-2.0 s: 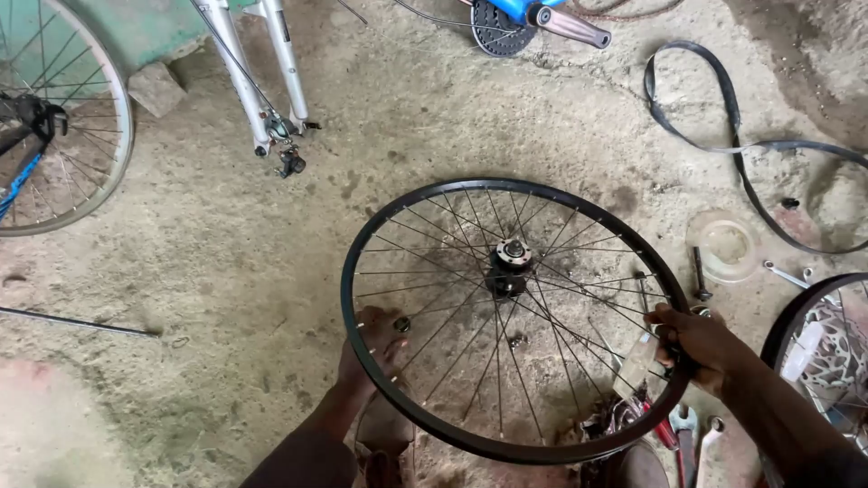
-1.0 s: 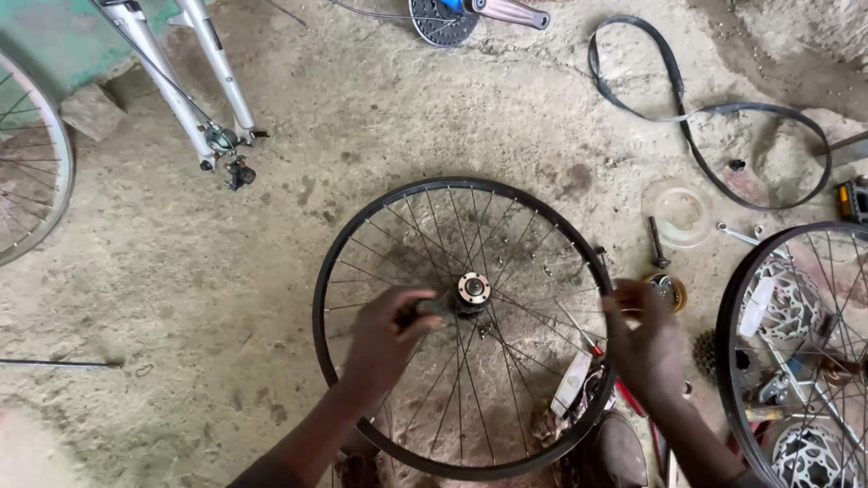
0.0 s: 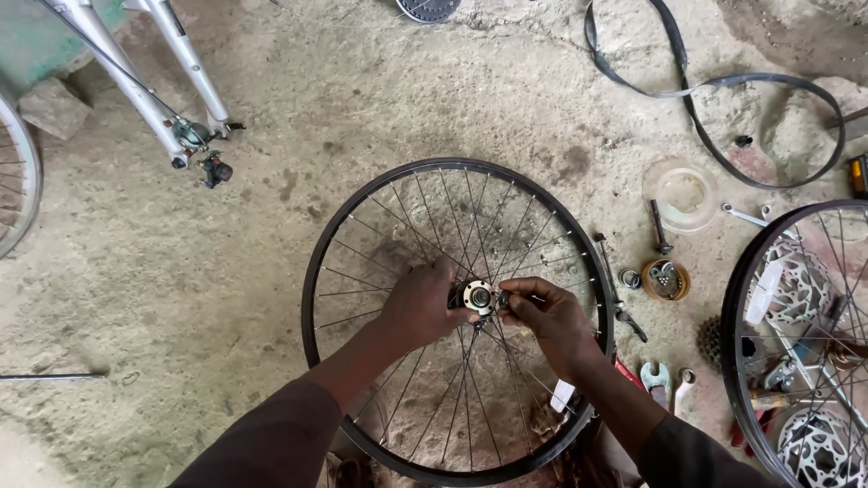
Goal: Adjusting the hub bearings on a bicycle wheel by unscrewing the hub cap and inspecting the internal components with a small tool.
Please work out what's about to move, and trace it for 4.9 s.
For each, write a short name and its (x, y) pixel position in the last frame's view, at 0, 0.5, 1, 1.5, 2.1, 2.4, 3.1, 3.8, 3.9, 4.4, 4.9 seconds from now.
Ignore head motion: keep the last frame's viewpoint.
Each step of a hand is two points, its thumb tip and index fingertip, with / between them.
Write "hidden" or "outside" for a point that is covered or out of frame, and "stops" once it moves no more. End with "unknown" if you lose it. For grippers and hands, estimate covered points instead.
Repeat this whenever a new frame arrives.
black-rimmed spoked bicycle wheel with green hub: (475, 301) (472, 306) (461, 328) (467, 349) (486, 289) hidden hidden hidden hidden hidden hidden
small black hub cap nut: (502, 300) (491, 306) (483, 329) (487, 346) hidden hidden hidden hidden hidden hidden hidden
left hand: (479, 316)/(450, 286) (468, 313)/(465, 284) (459, 348)/(456, 307) (475, 381)/(456, 340) (526, 397)/(414, 287) unknown
right hand: (513, 301)/(504, 288) (488, 325)/(493, 298) (491, 343)/(485, 319) (496, 355)/(492, 341) unknown

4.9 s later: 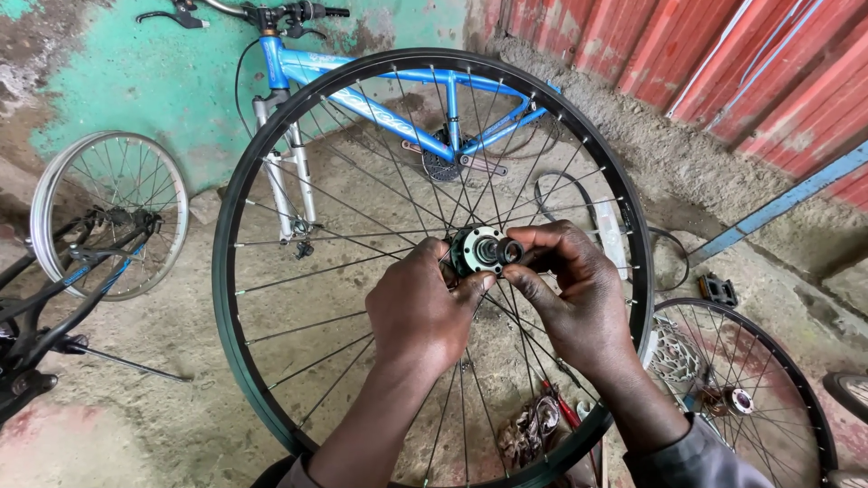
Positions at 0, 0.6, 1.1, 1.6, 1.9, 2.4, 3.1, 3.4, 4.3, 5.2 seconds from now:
small black hub cap nut: (510, 251) (510, 253) (510, 257) (516, 251) (515, 249) (500, 257) (498, 261) (496, 259) (500, 267) (498, 270)
left hand: (467, 277)/(449, 254) (470, 277)/(455, 261) (472, 279)/(458, 266) (475, 277)/(457, 268) (473, 276)/(455, 268) (477, 256)/(454, 265) (464, 253)/(454, 268) (474, 268)/(456, 273) (474, 275)/(450, 266) (474, 281)/(444, 260)
right hand: (507, 270)/(516, 232) (501, 268)/(519, 233) (501, 265)/(514, 228) (505, 268)/(521, 228) (506, 265)/(518, 230) (496, 273)/(503, 238) (495, 272)/(502, 241) (499, 271)/(498, 239) (502, 274)/(506, 254) (501, 275)/(504, 255)

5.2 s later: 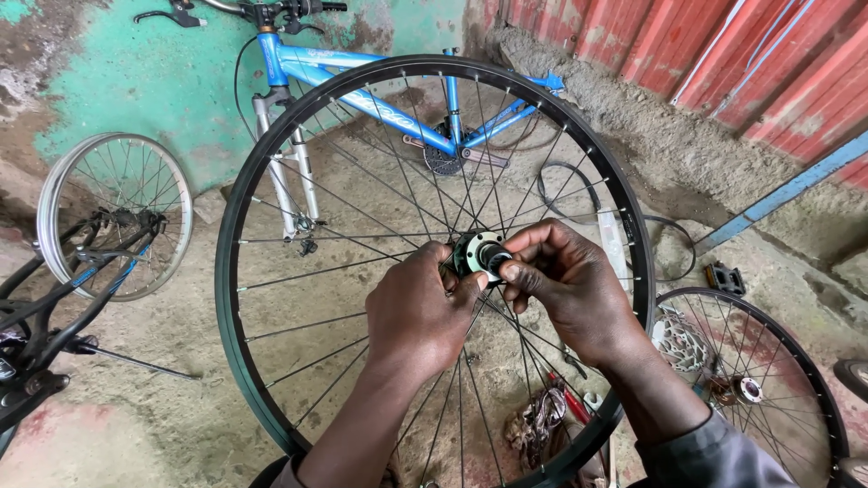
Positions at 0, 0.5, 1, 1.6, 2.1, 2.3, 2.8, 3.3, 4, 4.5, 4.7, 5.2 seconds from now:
left hand: (475, 275)/(445, 254) (471, 272)/(445, 256) (468, 274)/(447, 260) (472, 269)/(436, 253) (480, 261)/(444, 256) (479, 269)/(443, 262) (481, 271)/(448, 265) (480, 269)/(450, 262) (475, 276)/(444, 265) (480, 274)/(449, 270) (481, 277)/(449, 271) (482, 286)/(453, 279)
right hand: (503, 268)/(505, 247) (509, 266)/(507, 255) (503, 273)/(499, 280) (495, 265)/(501, 271) (507, 258)/(507, 267) (505, 263)/(506, 272) (504, 266)/(505, 275) (502, 269)/(505, 279) (504, 275)/(506, 287) (505, 276)/(510, 288) (503, 278)/(510, 290) (507, 284)/(514, 297)

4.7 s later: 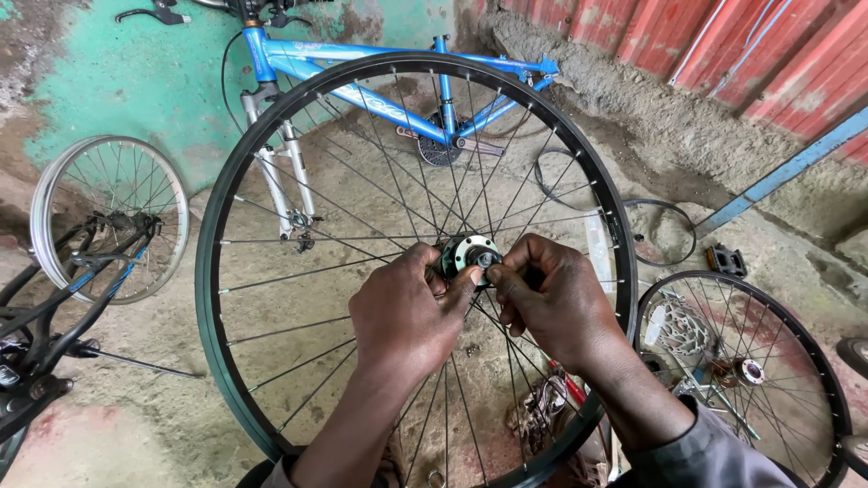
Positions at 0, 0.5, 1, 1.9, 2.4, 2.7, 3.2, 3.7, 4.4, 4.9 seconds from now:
left hand: (469, 271)/(438, 265) (469, 280)/(442, 273) (463, 276)/(442, 273) (483, 282)/(447, 281) (476, 281)/(438, 273) (478, 273)/(449, 279) (475, 262)/(442, 260) (439, 272)/(420, 263) (449, 270)/(433, 265) (452, 261)/(438, 269)
right hand: (492, 271)/(499, 283) (496, 277)/(504, 289) (496, 274)/(501, 287) (506, 276)/(511, 283) (494, 264)/(503, 265) (506, 251)/(511, 259) (501, 250)/(504, 239) (488, 258)/(485, 257) (488, 252)/(489, 261) (489, 250)/(492, 262)

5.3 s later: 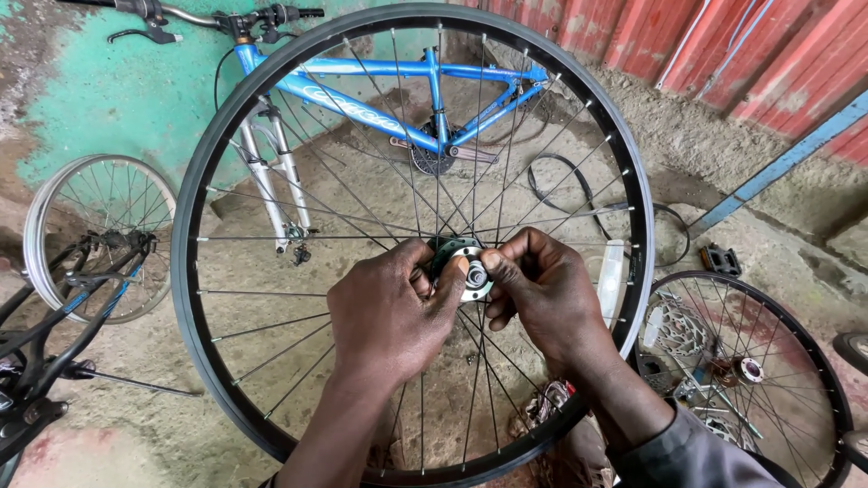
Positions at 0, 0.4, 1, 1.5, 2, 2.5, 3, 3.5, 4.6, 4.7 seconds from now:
left hand: (452, 262)/(435, 279) (444, 257)/(430, 277) (455, 260)/(437, 284) (459, 259)/(440, 285) (448, 272)/(436, 281) (447, 281)/(436, 279) (442, 275)/(435, 278) (450, 286)/(436, 280) (455, 271)/(442, 285) (454, 267)/(438, 282)
right hand: (483, 252)/(492, 269) (478, 254)/(487, 269) (477, 261)/(494, 269) (482, 263)/(482, 257) stops

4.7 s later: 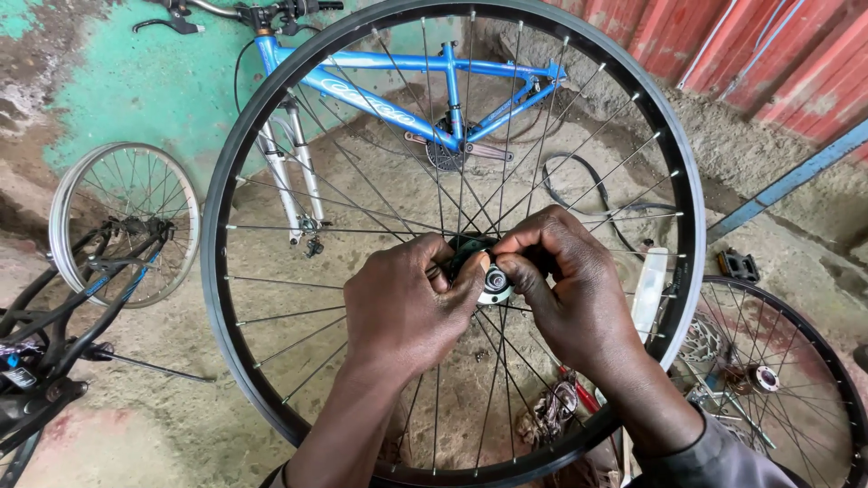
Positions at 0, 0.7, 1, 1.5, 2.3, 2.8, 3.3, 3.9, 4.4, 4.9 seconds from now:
black-rimmed spoked bicycle wheel with green hub: (483, 270) (477, 268) (472, 266) (462, 265) (452, 261) (436, 264) (441, 266) (443, 264) stops
small black hub cap nut: (495, 281) (488, 281) (481, 280) (471, 279) (463, 271) (445, 272) (449, 276) (451, 273) (448, 261) (445, 263)
left hand: (474, 261)/(457, 276) (464, 264)/(447, 284) (467, 253)/(445, 274) (463, 245)/(435, 275) (447, 241)/(425, 271) (435, 246)/(414, 274) (435, 246)/(416, 276) (434, 245)/(415, 274) (425, 243)/(415, 267) (422, 270)/(416, 266)
right hand: (501, 253)/(500, 251) (495, 258)/(493, 254) (490, 256)/(488, 251) (487, 258)/(482, 254) (478, 280)/(471, 265) (461, 277)/(456, 270) (464, 279)/(459, 271) (463, 273)/(459, 254) (464, 270)/(461, 243) (448, 277)/(455, 240)

